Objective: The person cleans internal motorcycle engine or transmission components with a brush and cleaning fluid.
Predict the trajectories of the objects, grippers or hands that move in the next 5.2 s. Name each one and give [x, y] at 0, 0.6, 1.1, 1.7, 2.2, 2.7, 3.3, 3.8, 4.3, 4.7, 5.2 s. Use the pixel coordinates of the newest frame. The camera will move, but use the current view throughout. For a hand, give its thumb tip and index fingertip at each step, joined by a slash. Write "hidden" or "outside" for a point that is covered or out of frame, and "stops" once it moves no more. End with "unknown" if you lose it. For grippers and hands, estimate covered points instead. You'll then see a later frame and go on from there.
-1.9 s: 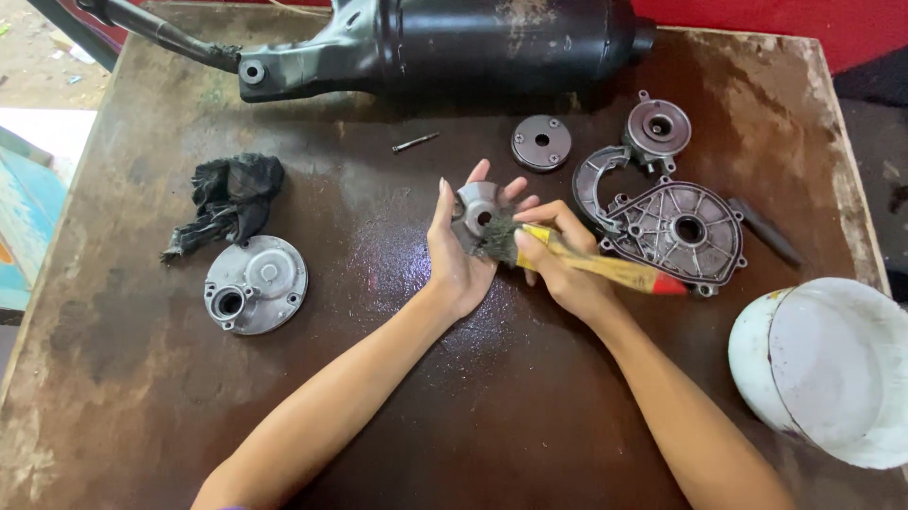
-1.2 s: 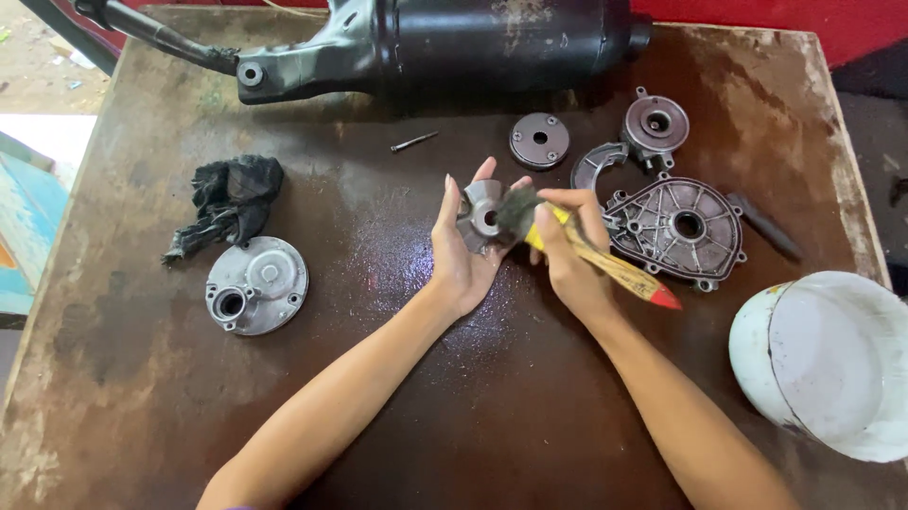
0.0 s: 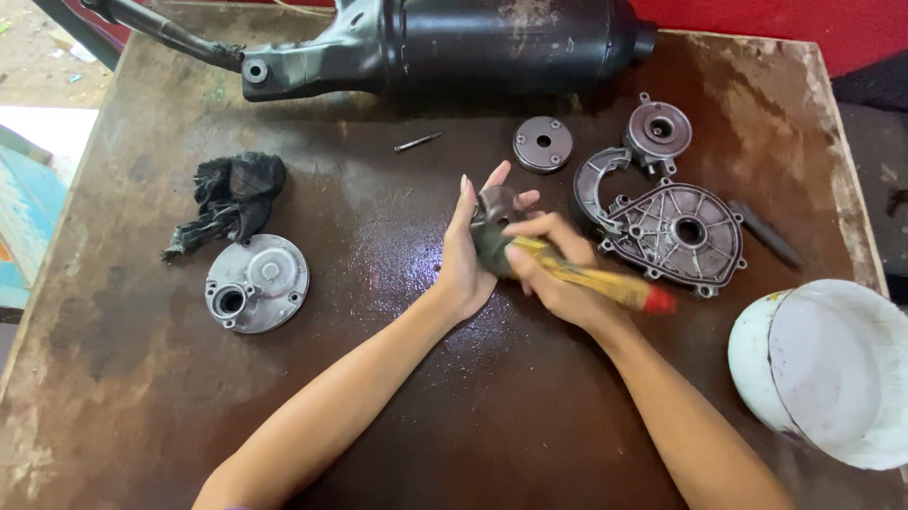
yellow paintbrush with red tip: [573, 275] [576, 266] [575, 271] [575, 270] [576, 268] [583, 270] [588, 256] [574, 270] [577, 276] [588, 256] [590, 248]
left hand: [458, 180]/[504, 163] [465, 182]/[509, 160] [466, 181]/[510, 161] [464, 183]/[513, 165] [459, 179]/[511, 159] [444, 182]/[495, 159] [431, 183]/[482, 157] [444, 182]/[507, 164] [461, 185]/[523, 170] [471, 189]/[534, 171] [449, 182]/[509, 165]
right hand: [512, 255]/[512, 239] [514, 246]/[511, 229] [514, 254]/[513, 237] [516, 246]/[511, 234] [517, 248]/[513, 238] [524, 243]/[522, 232] [531, 230]/[527, 223] [509, 249]/[503, 237] [514, 252]/[510, 241] [547, 215]/[548, 199] [548, 207]/[549, 193]

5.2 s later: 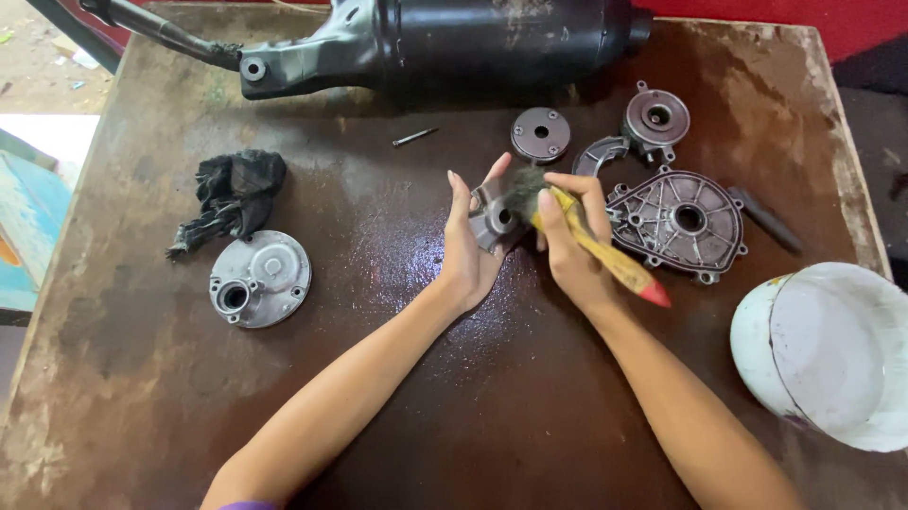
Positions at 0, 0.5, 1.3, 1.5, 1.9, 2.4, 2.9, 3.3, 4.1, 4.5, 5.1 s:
yellow paintbrush with red tip: [586, 241] [591, 243] [590, 242] [579, 252] [580, 254] [585, 246] [579, 249] [572, 260] [582, 250] [584, 244] [583, 257]
left hand: [445, 176]/[505, 158] [438, 174]/[485, 152] [439, 171]/[487, 149] [441, 173]/[494, 153] [449, 174]/[509, 153] [455, 174]/[509, 153] [452, 173]/[501, 153] [450, 175]/[502, 154] [457, 179]/[510, 162] [473, 176]/[520, 160] [467, 178]/[519, 163]
right hand: [544, 200]/[545, 186] [546, 201]/[547, 190] [543, 201]/[548, 188] [519, 226]/[517, 215] [529, 222]/[536, 208] [538, 210]/[549, 197] [532, 212]/[536, 200] [512, 240]/[513, 230] [531, 223]/[536, 213] [536, 209]/[545, 195] [525, 231]/[534, 215]

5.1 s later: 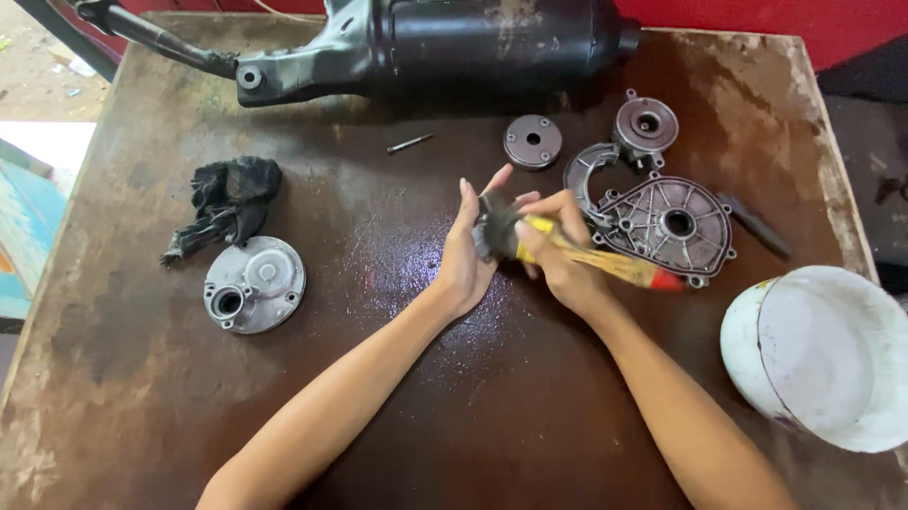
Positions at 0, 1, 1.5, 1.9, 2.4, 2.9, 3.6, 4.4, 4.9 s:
yellow paintbrush with red tip: [579, 256] [585, 239] [587, 240] [582, 249] [578, 260] [585, 253] [580, 242] stops
left hand: [463, 180]/[514, 164] [457, 176]/[506, 159] [448, 177]/[498, 157] [443, 176]/[498, 156] [434, 179]/[488, 153] [435, 176]/[492, 151] [446, 175]/[499, 153] [464, 178]/[519, 160] [463, 179]/[514, 159]
right hand: [521, 231]/[530, 216] [541, 199]/[547, 185] [543, 200]/[549, 190] [525, 224]/[531, 214] [519, 230]/[526, 216] [528, 223]/[530, 208] [534, 209]/[536, 194] [550, 198]/[550, 188] [540, 211]/[541, 202]

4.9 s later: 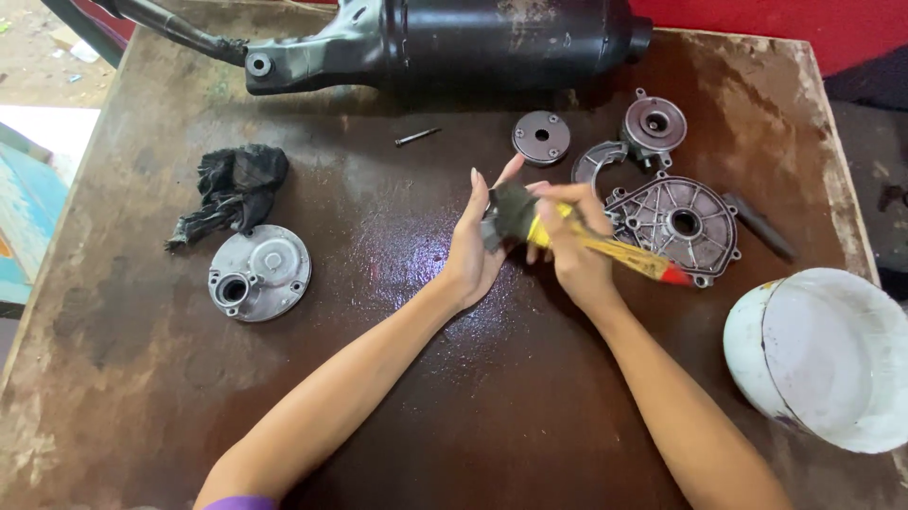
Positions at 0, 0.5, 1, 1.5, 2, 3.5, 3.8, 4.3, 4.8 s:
gray metal ramp plate with center hole: [498, 221] [495, 213] [484, 207] [487, 211] [490, 211] [494, 222] stops
yellow paintbrush with red tip: [587, 242] [611, 229] [592, 244] [579, 254] [575, 247] [581, 254] [584, 250] [576, 256] [583, 245]
left hand: [468, 175]/[519, 157] [446, 172]/[504, 154] [431, 174]/[484, 150] [439, 171]/[497, 149] [444, 172]/[496, 151] [473, 171]/[521, 155] stops
right hand: [544, 209]/[545, 200] [554, 203]/[550, 198] [539, 211]/[541, 202] [517, 229]/[517, 220] [518, 230]/[514, 219] [531, 225]/[534, 209] [527, 230]/[526, 220] [526, 228]/[530, 211] [537, 211]/[540, 195]

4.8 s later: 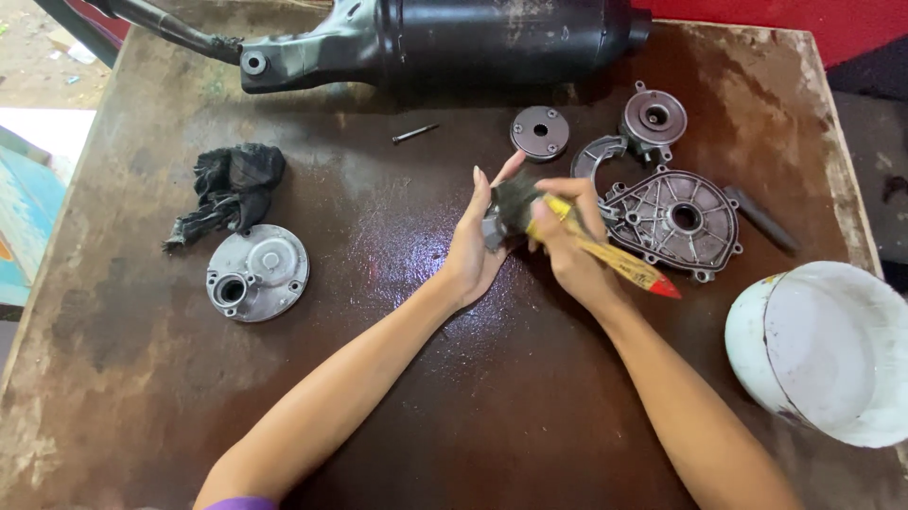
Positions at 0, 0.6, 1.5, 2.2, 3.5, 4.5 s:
left hand: [473, 169]/[521, 152] [481, 171]/[535, 155] [462, 170]/[513, 153] [471, 167]/[523, 150] [437, 171]/[490, 145] [445, 169]/[498, 144]
right hand: [539, 208]/[541, 191] [546, 204]/[552, 185] [519, 228]/[514, 218] [538, 204]/[542, 187] [530, 220]/[531, 210] [530, 213]/[529, 205]

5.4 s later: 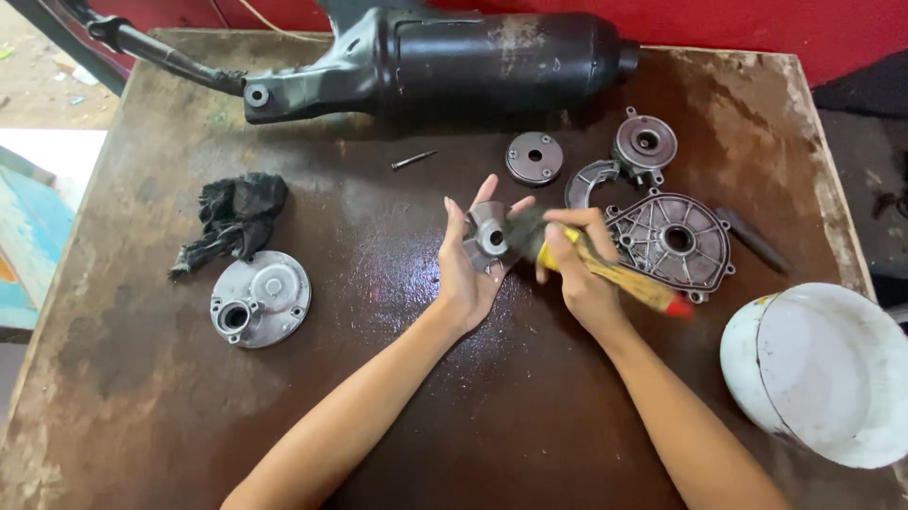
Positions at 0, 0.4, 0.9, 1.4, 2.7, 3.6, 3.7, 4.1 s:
yellow paintbrush with red tip: [599, 268] [584, 271] [570, 277] [582, 269] [589, 262] [572, 276] [582, 268] [580, 281]
left hand: [442, 200]/[491, 176] [445, 203]/[494, 180] [441, 200]/[492, 177] [452, 199]/[508, 179] [452, 196]/[507, 177] [454, 197]/[509, 178] [455, 200]/[504, 180] [465, 198]/[515, 177]
right hand: [553, 233]/[550, 223] [528, 245]/[524, 238] [517, 254]/[514, 244] [535, 235]/[534, 217] [545, 222]/[543, 212] [518, 254]/[511, 241] [536, 234]/[532, 218] [522, 254]/[518, 240]

